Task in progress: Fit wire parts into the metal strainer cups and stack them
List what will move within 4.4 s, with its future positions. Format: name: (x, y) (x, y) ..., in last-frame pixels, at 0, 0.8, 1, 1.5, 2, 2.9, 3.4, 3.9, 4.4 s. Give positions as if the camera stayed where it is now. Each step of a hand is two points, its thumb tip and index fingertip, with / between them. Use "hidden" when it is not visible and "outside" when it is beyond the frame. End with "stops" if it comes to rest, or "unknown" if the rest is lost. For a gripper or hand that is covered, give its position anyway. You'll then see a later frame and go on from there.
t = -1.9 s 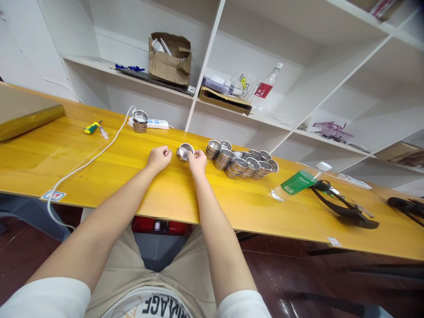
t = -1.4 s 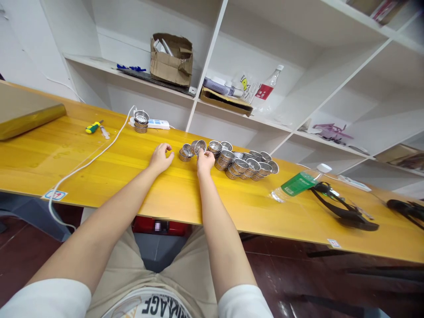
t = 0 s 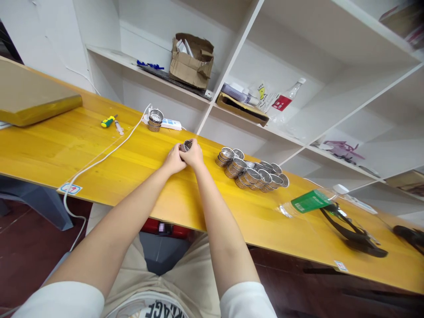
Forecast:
left hand: (187, 161)/(183, 145) (189, 164)/(187, 155) (191, 167)/(188, 156) (192, 168)/(189, 157) (191, 167)/(189, 156) (192, 168)/(191, 154) (194, 168)/(190, 152) (192, 168)/(190, 149) (192, 166)/(188, 148)
right hand: (178, 150)/(188, 142) (182, 155)/(189, 143) (183, 157)/(190, 144) (183, 158)/(190, 144) (183, 158)/(190, 143) (183, 158)/(190, 145) (183, 158)/(192, 142) stops

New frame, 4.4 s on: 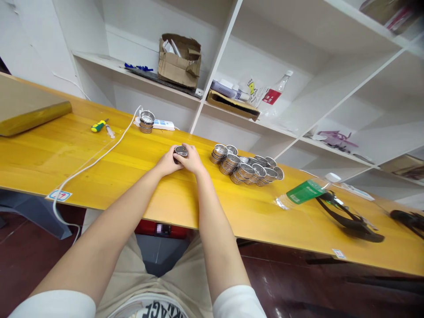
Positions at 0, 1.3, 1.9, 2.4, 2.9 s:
stack of metal strainer cups: (181, 154) (145, 131) (143, 126) stops
left hand: (185, 165)/(180, 148) (155, 138)/(144, 124) (152, 135)/(135, 116) (194, 170)/(193, 170) (188, 169)/(188, 170)
right hand: (174, 155)/(180, 144) (198, 160)/(201, 154) (201, 158)/(203, 154) (214, 161)/(220, 151) (213, 160)/(212, 158)

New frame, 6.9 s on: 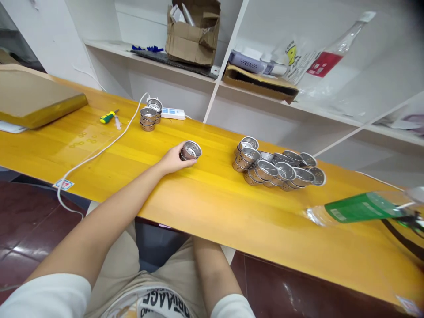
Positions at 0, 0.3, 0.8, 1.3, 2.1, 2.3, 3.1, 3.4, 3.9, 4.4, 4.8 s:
stack of metal strainer cups: (190, 152) (189, 153) (188, 153) (182, 154) (185, 152) (182, 149) hidden hidden hidden hidden hidden
left hand: (196, 162)/(192, 146) (195, 163)/(192, 147) (194, 163)/(191, 148) (193, 162)/(191, 147) (191, 161)/(187, 143) (188, 156)/(182, 140) (190, 158)/(193, 140) (190, 158)/(195, 142) (191, 163)/(194, 142) (190, 162)/(195, 144) (189, 161)/(193, 140)

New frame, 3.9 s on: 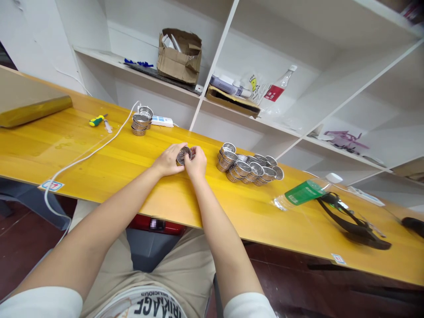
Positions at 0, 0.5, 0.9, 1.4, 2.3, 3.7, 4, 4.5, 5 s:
stack of metal strainer cups: hidden hidden hidden (159, 147) (166, 153) hidden hidden hidden hidden
metal strainer cup: hidden hidden hidden (174, 157) (184, 155) (178, 147) stops
metal strainer cup: (184, 155) (181, 157) (181, 154) (159, 145) hidden hidden hidden hidden hidden
left hand: (184, 164)/(187, 145) (183, 162)/(188, 147) (182, 162)/(185, 143) (167, 149)/(158, 137) (173, 155)/(170, 145) (182, 157)/(178, 138) (179, 154)/(178, 140) (180, 155)/(183, 142) (182, 157)/(180, 141)
right hand: (188, 153)/(190, 151) (182, 150)/(182, 160) (187, 144)/(189, 156) (183, 150)/(182, 157) (177, 162)/(176, 160) (175, 157)/(178, 155) (172, 157)/(174, 158) (177, 151)/(182, 162) unknown

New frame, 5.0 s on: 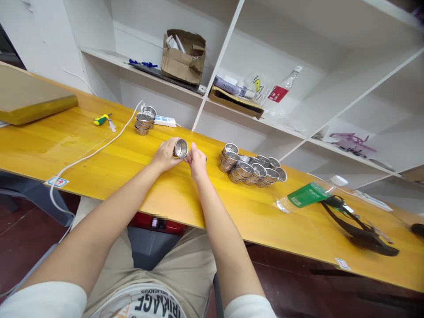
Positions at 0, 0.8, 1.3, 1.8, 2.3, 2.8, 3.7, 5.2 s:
metal strainer cup: (180, 148) (168, 147) hidden hidden hidden hidden hidden hidden
metal strainer cup: (201, 158) (201, 158) (201, 158) (198, 156) (190, 146) (183, 155) (182, 149) (170, 144)
left hand: (183, 157)/(182, 141) (172, 154)/(169, 141) (174, 155)/(171, 144) (174, 151)/(171, 144) (175, 154)/(179, 134) (181, 162)/(188, 145) (181, 157)/(184, 138) (174, 147)/(169, 138)

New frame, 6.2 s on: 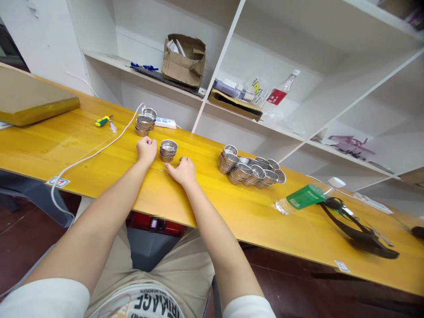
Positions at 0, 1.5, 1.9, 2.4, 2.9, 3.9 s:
stack of metal strainer cups: (168, 151) (168, 151) (168, 151) (168, 148) (163, 145) (159, 147)
curved wire part: (174, 165) (181, 167) (183, 172) stops
left hand: (153, 141)/(149, 146) (157, 144)/(152, 148) (156, 141)/(153, 145) (174, 152)/(168, 140) (169, 148)/(161, 138) (180, 161)/(181, 143)
right hand: (167, 163)/(178, 162) (183, 168)/(184, 170) (190, 160)/(188, 160) (192, 155)/(191, 155) (187, 154)/(188, 155) (195, 151)/(197, 152)

